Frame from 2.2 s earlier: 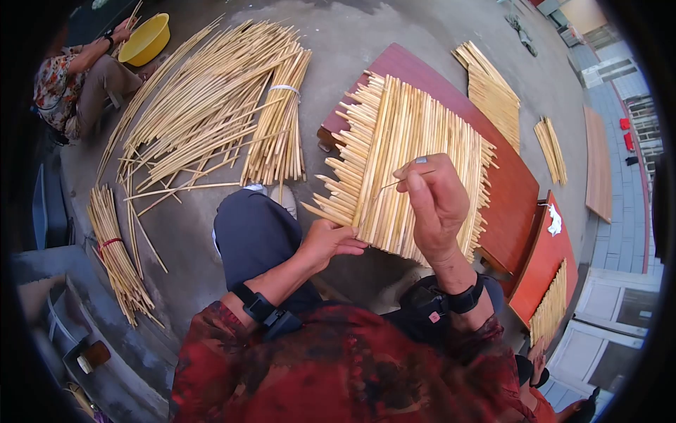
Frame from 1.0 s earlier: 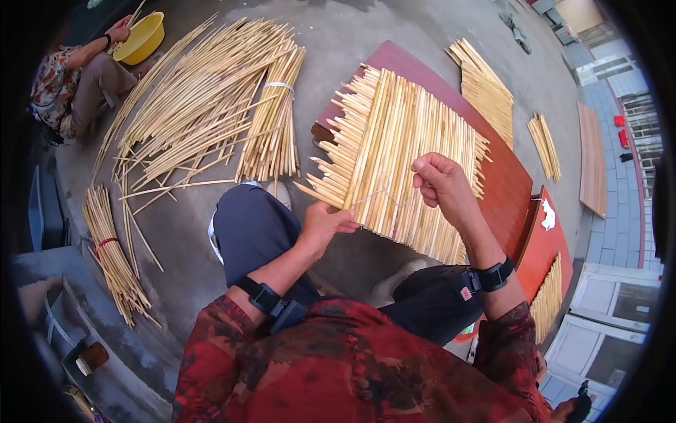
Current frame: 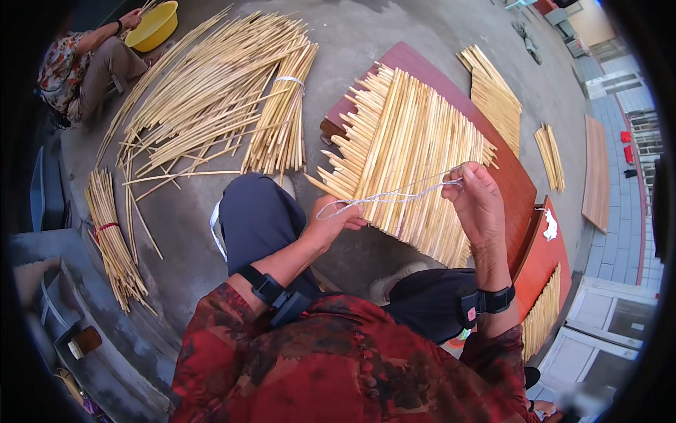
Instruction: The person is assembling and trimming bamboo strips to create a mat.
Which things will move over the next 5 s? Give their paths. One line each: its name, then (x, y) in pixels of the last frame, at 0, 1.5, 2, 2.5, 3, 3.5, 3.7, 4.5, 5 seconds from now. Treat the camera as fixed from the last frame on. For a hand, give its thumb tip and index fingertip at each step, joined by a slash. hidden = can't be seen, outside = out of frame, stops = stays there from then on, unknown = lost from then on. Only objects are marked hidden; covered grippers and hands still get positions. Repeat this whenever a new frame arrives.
bamboo strip mat: (410, 161) (450, 182) (464, 192) (464, 169) (462, 166) (461, 157) (459, 155) (467, 164) (467, 164)
needle with white thread: (452, 180) (505, 265) (428, 286) (413, 289) (420, 271) (414, 258) (417, 252) (484, 258) (505, 266)
left hand: (363, 208)/(363, 203) (366, 179)/(370, 180) (358, 189)/(361, 182) (381, 165)/(383, 161) (348, 177)/(346, 188) (367, 183)/(371, 183) (368, 184)/(372, 183) (359, 177)/(352, 184) (376, 185)/(376, 184)
right hand: (471, 171)/(462, 173) (500, 273)/(500, 267) (427, 297)/(428, 293) (416, 299)/(417, 295) (423, 277)/(426, 272) (419, 264)/(421, 260) (421, 259)/(423, 255) (491, 256)/(493, 254) (515, 260)/(513, 259)

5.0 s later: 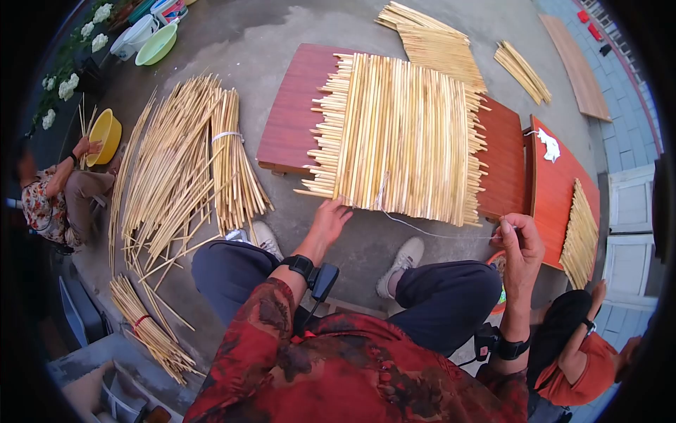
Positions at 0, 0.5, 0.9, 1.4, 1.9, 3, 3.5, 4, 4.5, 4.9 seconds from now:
bamboo strip mat: (404, 135) (398, 133) (394, 132) (394, 133) (398, 135) (369, 135) (389, 100) (381, 128) (361, 120) (361, 120)
needle with white thread: (494, 237) (469, 238) (458, 240) (456, 242) (460, 245) (399, 268) (409, 240) (464, 224) (416, 243) (413, 256)
left hand: (338, 195)/(342, 192) (328, 193)/(340, 190) (330, 195)/(340, 191) (336, 196)/(345, 192) (349, 199)/(348, 188) (304, 226)/(298, 205) (331, 172)/(321, 153) (355, 202)/(357, 193) (322, 217)/(323, 215) (321, 217)/(320, 215)
right hand: (505, 225)/(503, 224) (470, 227)/(472, 223) (458, 227)/(459, 223) (456, 229)/(456, 225) (463, 233)/(464, 229) (409, 290)/(408, 289) (428, 253)/(429, 249) (485, 219)/(483, 222) (451, 243)/(447, 243) (461, 266)/(459, 263)

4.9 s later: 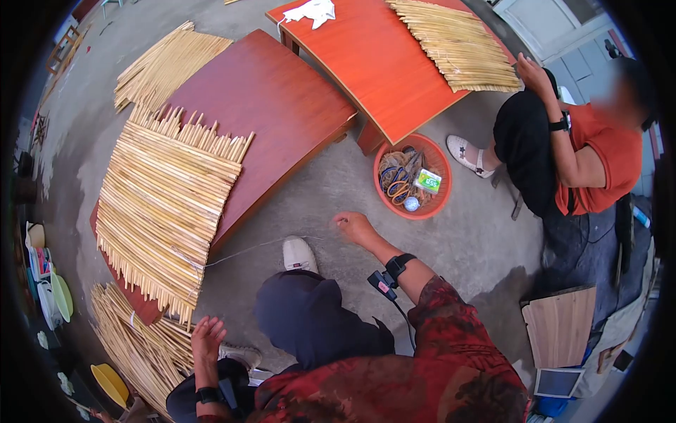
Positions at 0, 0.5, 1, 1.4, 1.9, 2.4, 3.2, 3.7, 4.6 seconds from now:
needle with white thread: (320, 234) (262, 244) stops
blue-handled scissors: (395, 182) (395, 182) (395, 182) (393, 178) (398, 177) (404, 176) (437, 175) (439, 172) (206, 326)
left hand: (203, 323)/(205, 317) (204, 327)/(205, 322) (206, 327)/(206, 322) (206, 326)/(206, 321) (206, 327)/(206, 321) (206, 335)/(207, 330) (214, 330)/(214, 324) (205, 328)/(201, 314) (193, 360)/(202, 353)
right hand: (343, 221)/(340, 219) (422, 191)/(431, 171) (433, 189)/(448, 183) (393, 181)/(396, 178) (391, 185)/(399, 189) (414, 166)/(419, 168) (457, 159)/(451, 162) (480, 148)/(465, 152) (197, 356)/(196, 343)

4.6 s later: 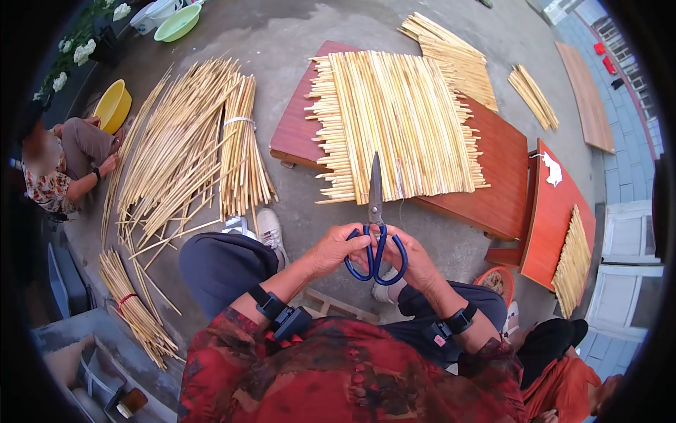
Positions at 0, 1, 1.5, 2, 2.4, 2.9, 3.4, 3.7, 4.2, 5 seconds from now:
bamboo strip mat: (393, 123) (393, 123) (391, 130) (389, 131) (389, 130) (388, 130) (388, 129) (387, 129) (386, 129) (381, 130)
blue-handled scissors: (376, 227) (369, 250) (361, 241) (357, 227) (357, 226) (361, 227) (359, 219) (357, 223) stops
left hand: (367, 236)/(373, 241) (326, 191)/(324, 191) (335, 195)/(333, 196) (336, 196)/(333, 198) (335, 196)/(334, 198) (335, 197)/(333, 200) (333, 191)/(335, 198) (332, 194)/(335, 200) (334, 196)/(337, 204) (337, 203)/(338, 211)
right hand: (385, 241)/(370, 229) (358, 254)/(359, 247) (349, 234)/(349, 237) (344, 221)/(348, 221) (343, 223)/(351, 218) (351, 225)/(354, 224) (342, 214)/(346, 224) (343, 219)/(350, 229) (340, 221)/(345, 229) (346, 228)/(351, 231)

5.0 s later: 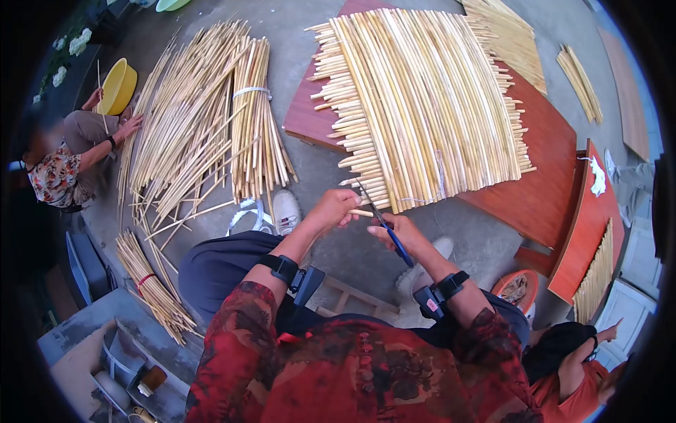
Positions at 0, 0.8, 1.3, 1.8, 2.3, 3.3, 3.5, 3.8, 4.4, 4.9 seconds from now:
bamboo strip mat: (418, 108) (413, 108) (414, 106) (412, 111) (413, 107) (439, 111) (439, 111) (439, 111) (439, 111) (445, 115)
blue-handled scissors: (384, 224) (385, 226) (385, 226) (384, 228) (386, 227) (552, 275) (568, 298) (572, 314) (559, 278) (554, 278)
short bamboo offcuts: (361, 213) (363, 217) (365, 219) (363, 222) (360, 217) (342, 228) (344, 231) (351, 236) hidden hidden
left hand: (360, 199)/(361, 208) (363, 201)/(362, 212) (364, 205)/(363, 215) (368, 214)/(367, 223) (360, 204)/(360, 212) (351, 244)/(351, 242) (358, 248)/(359, 244) (395, 252)/(389, 229) (408, 195)/(403, 196) (394, 191)/(399, 186)
right hand: (369, 231)/(375, 231) (373, 231)/(377, 227) (371, 231)/(373, 227) (366, 235)/(364, 228) (369, 230)/(370, 231) (565, 266)/(552, 247) (573, 297)/(564, 277) (578, 308)/(570, 289) (570, 273)/(558, 257) (568, 274)/(557, 261)

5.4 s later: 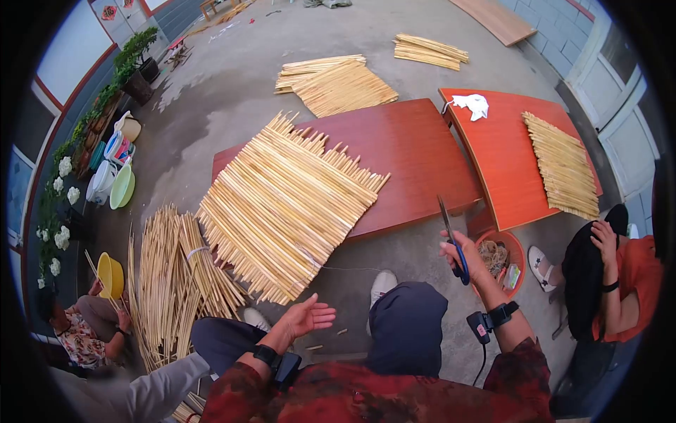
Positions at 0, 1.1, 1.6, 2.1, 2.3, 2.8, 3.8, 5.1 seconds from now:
bamboo strip mat: (287, 209) (293, 195) (290, 196) (301, 193) stops
blue-handled scissors: (453, 243) (408, 229) (408, 238) (406, 235) (401, 232) (400, 228) (397, 232) (395, 236)
left hand: (312, 292)/(323, 300) (385, 183)/(385, 180) (383, 186)/(382, 186) (391, 187)/(394, 184) (396, 190)/(399, 188) (398, 194)/(401, 191) (396, 199)/(402, 197) (379, 191)/(381, 194)
right hand: (435, 247)/(436, 238) (398, 232)/(405, 226) (398, 241)/(404, 232) (394, 238)/(399, 230) (388, 230)/(391, 226) (388, 228)/(392, 227) (387, 232)/(394, 229) (382, 236)/(387, 234)

